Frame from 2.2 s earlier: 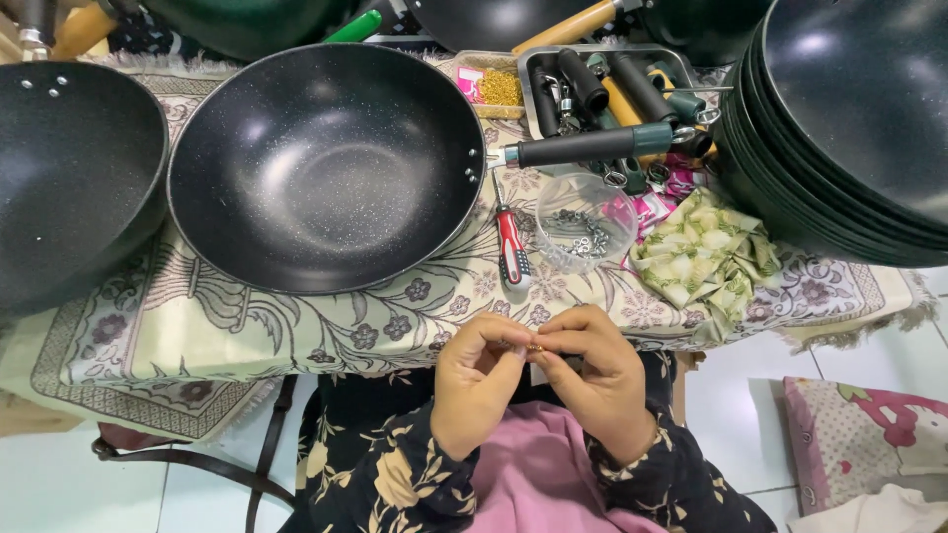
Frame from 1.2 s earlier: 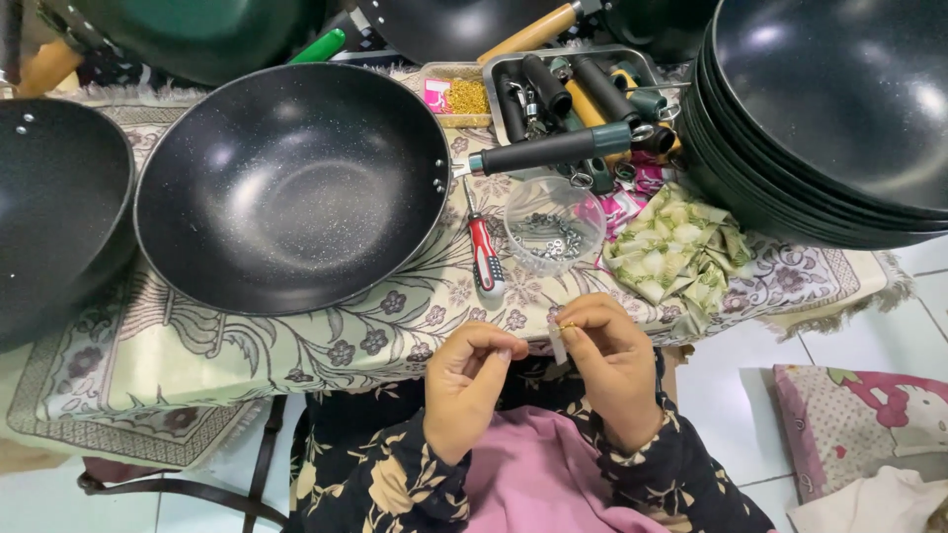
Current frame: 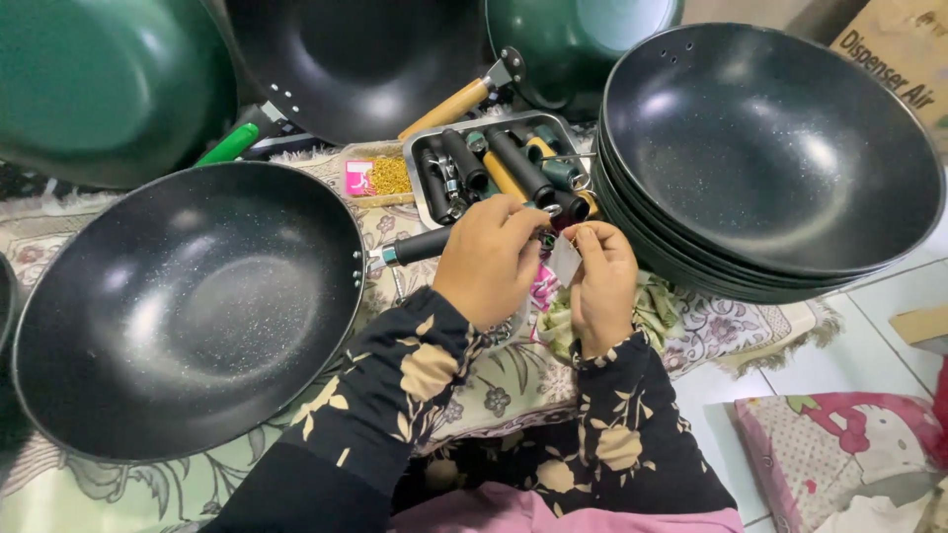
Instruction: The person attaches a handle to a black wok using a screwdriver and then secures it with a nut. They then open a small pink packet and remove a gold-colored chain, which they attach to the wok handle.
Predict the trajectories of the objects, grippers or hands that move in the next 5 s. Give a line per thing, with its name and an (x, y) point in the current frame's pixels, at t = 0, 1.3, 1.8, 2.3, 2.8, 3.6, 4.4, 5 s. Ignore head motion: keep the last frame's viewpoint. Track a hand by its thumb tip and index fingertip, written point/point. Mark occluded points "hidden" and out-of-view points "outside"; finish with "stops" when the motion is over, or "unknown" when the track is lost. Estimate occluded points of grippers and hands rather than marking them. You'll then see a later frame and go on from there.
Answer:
small pink-and-white tag with gold chain fastener: (563, 259) (561, 267) (564, 258) (570, 265) (566, 259) (555, 243) (552, 233) (560, 234)
left hand: (535, 241)/(544, 220) (549, 239)/(557, 236) (536, 228)/(548, 225) (541, 226)/(544, 230) (539, 232)/(542, 234) (541, 231)/(544, 230) (542, 232)/(557, 217) (551, 224)/(553, 227)
right hand: (585, 228)/(582, 230) (577, 247)/(574, 253) (557, 245)/(562, 248) (551, 237)/(558, 241) (550, 238)/(555, 239) (549, 235)/(555, 225) (562, 221)/(565, 221) (565, 232)/(568, 241)

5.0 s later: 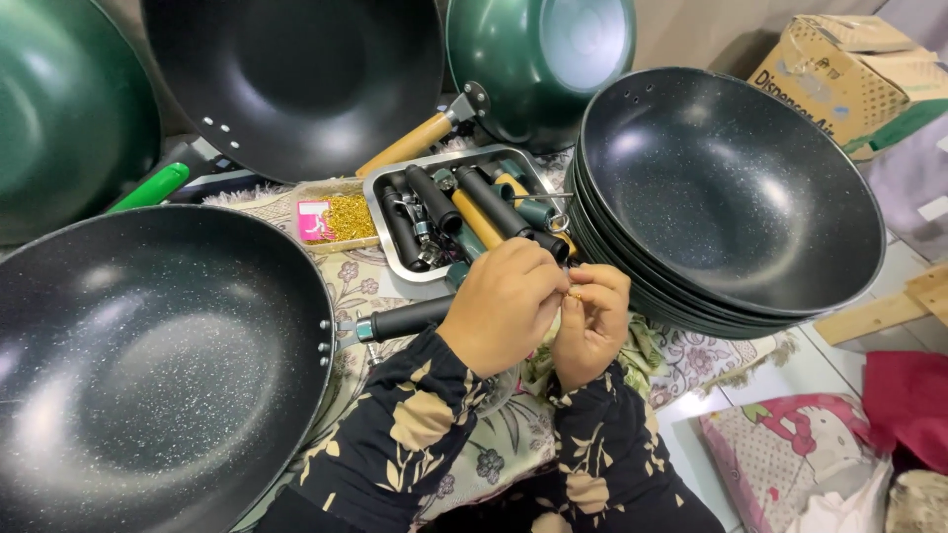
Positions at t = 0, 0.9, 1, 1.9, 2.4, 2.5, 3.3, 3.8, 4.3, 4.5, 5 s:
left hand: (558, 285)/(561, 289) (563, 300)/(548, 310) (562, 298)/(548, 309) (567, 291)/(563, 288) (567, 289)/(562, 289) (567, 289)/(562, 289) (565, 285)/(563, 290) (566, 286)/(573, 284) (569, 289)/(574, 293) stops

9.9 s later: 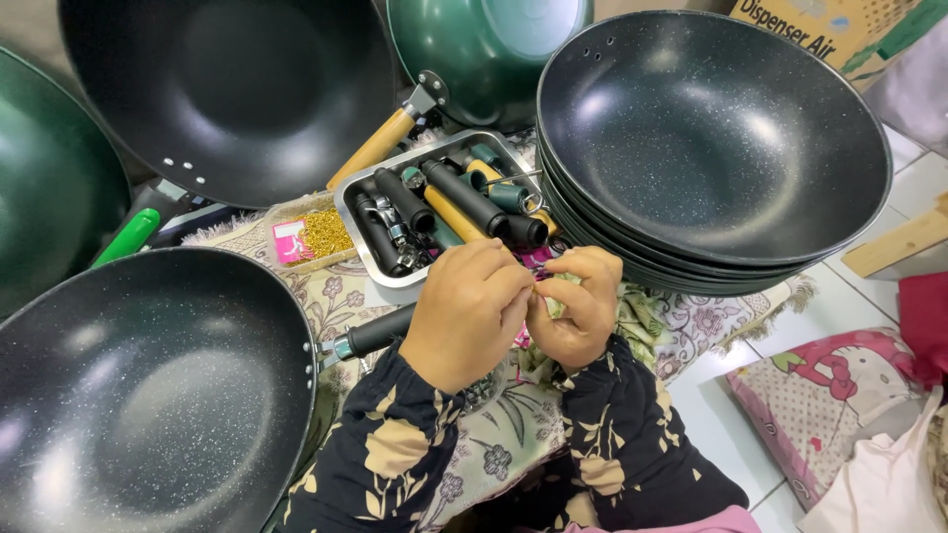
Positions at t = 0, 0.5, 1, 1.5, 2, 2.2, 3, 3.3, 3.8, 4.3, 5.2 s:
left hand: (531, 281)/(528, 283) (527, 283)/(528, 284) (523, 278)/(522, 282) (523, 279)/(525, 280) (527, 283)/(527, 284) (525, 284)/(527, 287) (525, 283)/(531, 282) (523, 281)/(530, 282) (526, 287)/(532, 285) (518, 282)/(528, 278) (491, 276)/(512, 263)
right hand: (527, 279)/(534, 287) (528, 285)/(535, 284) (526, 283)/(533, 276) (530, 283)/(534, 281) (529, 285)/(534, 284) (530, 286)/(533, 284) (534, 279)/(540, 283) (535, 280)/(540, 284) (540, 285)/(541, 285) (545, 295)/(548, 294) (556, 291)/(550, 280)

